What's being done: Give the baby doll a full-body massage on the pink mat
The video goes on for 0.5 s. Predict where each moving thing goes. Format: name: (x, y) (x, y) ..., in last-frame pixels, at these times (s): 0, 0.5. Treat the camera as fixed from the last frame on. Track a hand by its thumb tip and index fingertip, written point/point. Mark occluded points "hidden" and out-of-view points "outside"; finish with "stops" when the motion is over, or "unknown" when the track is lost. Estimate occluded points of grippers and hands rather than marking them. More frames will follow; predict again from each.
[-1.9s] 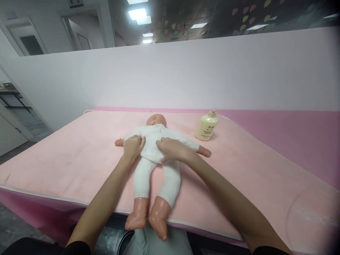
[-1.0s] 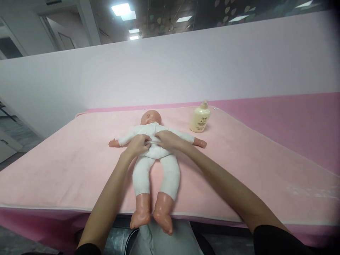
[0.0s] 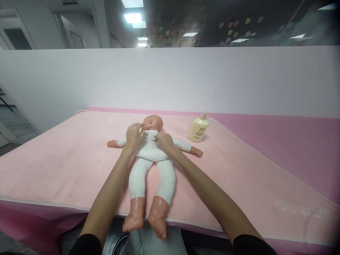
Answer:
left hand: (144, 130)/(145, 127) (146, 136)/(146, 135)
right hand: (159, 140)/(156, 142) (158, 134)/(158, 132)

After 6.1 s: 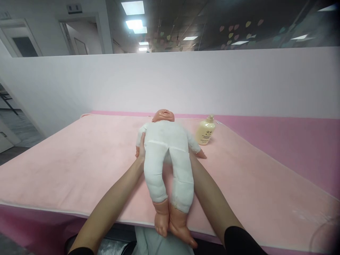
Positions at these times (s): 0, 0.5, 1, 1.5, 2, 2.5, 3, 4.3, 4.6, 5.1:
baby doll with white cloth body: hidden (165, 144) (165, 148) (165, 150) (164, 152) stops

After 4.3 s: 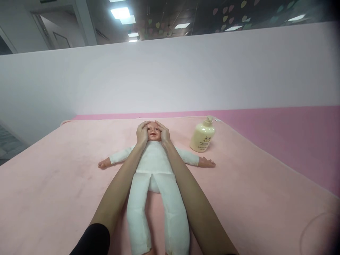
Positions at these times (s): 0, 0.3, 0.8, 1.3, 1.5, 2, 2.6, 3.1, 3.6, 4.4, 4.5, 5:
left hand: (146, 125)/(150, 122) (151, 125)/(150, 122) (143, 129)/(147, 123) (150, 137)/(146, 127) (152, 138)/(146, 127) (146, 133)/(145, 126) (152, 136)/(145, 126) (150, 136)/(143, 125) (149, 135)/(145, 126) (152, 137)/(145, 126) stops
right hand: (157, 126)/(154, 121) (154, 126)/(154, 120) (158, 128)/(156, 122) (151, 137)/(161, 126) (152, 137)/(160, 126) (161, 132)/(159, 127) (156, 135)/(160, 127) (156, 135)/(162, 126) (156, 135)/(160, 126) (155, 137)/(160, 126) (155, 136)/(159, 126) (158, 134)/(159, 127)

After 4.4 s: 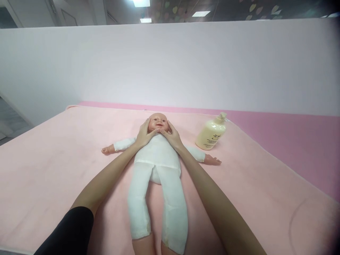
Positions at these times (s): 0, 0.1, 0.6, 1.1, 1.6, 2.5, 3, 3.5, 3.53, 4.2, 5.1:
baby doll with white cloth body: (157, 158) (157, 158) (157, 159) (157, 158) (156, 157) (157, 157) (157, 157) (155, 155) (155, 155) (157, 149) (154, 149)
left hand: (158, 129)/(152, 118) (157, 129)/(152, 118) (158, 129)/(151, 119) (155, 127)/(151, 118) (151, 125)/(150, 118) (210, 121)/(220, 126) (210, 106)/(231, 121) (177, 155)/(178, 155) (173, 157)/(177, 156) (167, 151)/(169, 140) (144, 142)/(147, 136)
right hand: (161, 129)/(167, 119) (162, 128)/(166, 119) (164, 127)/(166, 120) (163, 128)/(166, 120) (166, 127)/(167, 120) (238, 104)/(227, 103) (237, 111)/(220, 111) (198, 108)/(195, 96) (191, 110)/(188, 98) (169, 130)/(161, 127) (147, 144)/(152, 135)

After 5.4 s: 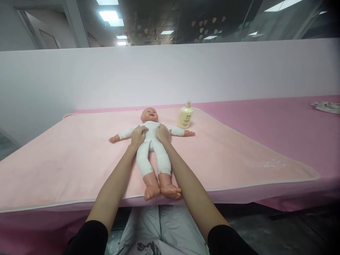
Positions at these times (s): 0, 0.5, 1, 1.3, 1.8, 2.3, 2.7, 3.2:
left hand: (143, 132)/(149, 131) (157, 131)/(156, 125) (140, 129)/(142, 125) (140, 130)/(143, 126) (152, 134)/(159, 135) (157, 132)/(157, 126) (140, 130)/(143, 126) (149, 132)/(152, 133)
right hand: (159, 128)/(159, 125) (163, 129)/(160, 125) (147, 132)/(141, 131) (146, 129)/(146, 124) (164, 126)/(161, 126) (164, 126)/(160, 125) (147, 131)/(143, 131) (155, 126)/(156, 124)

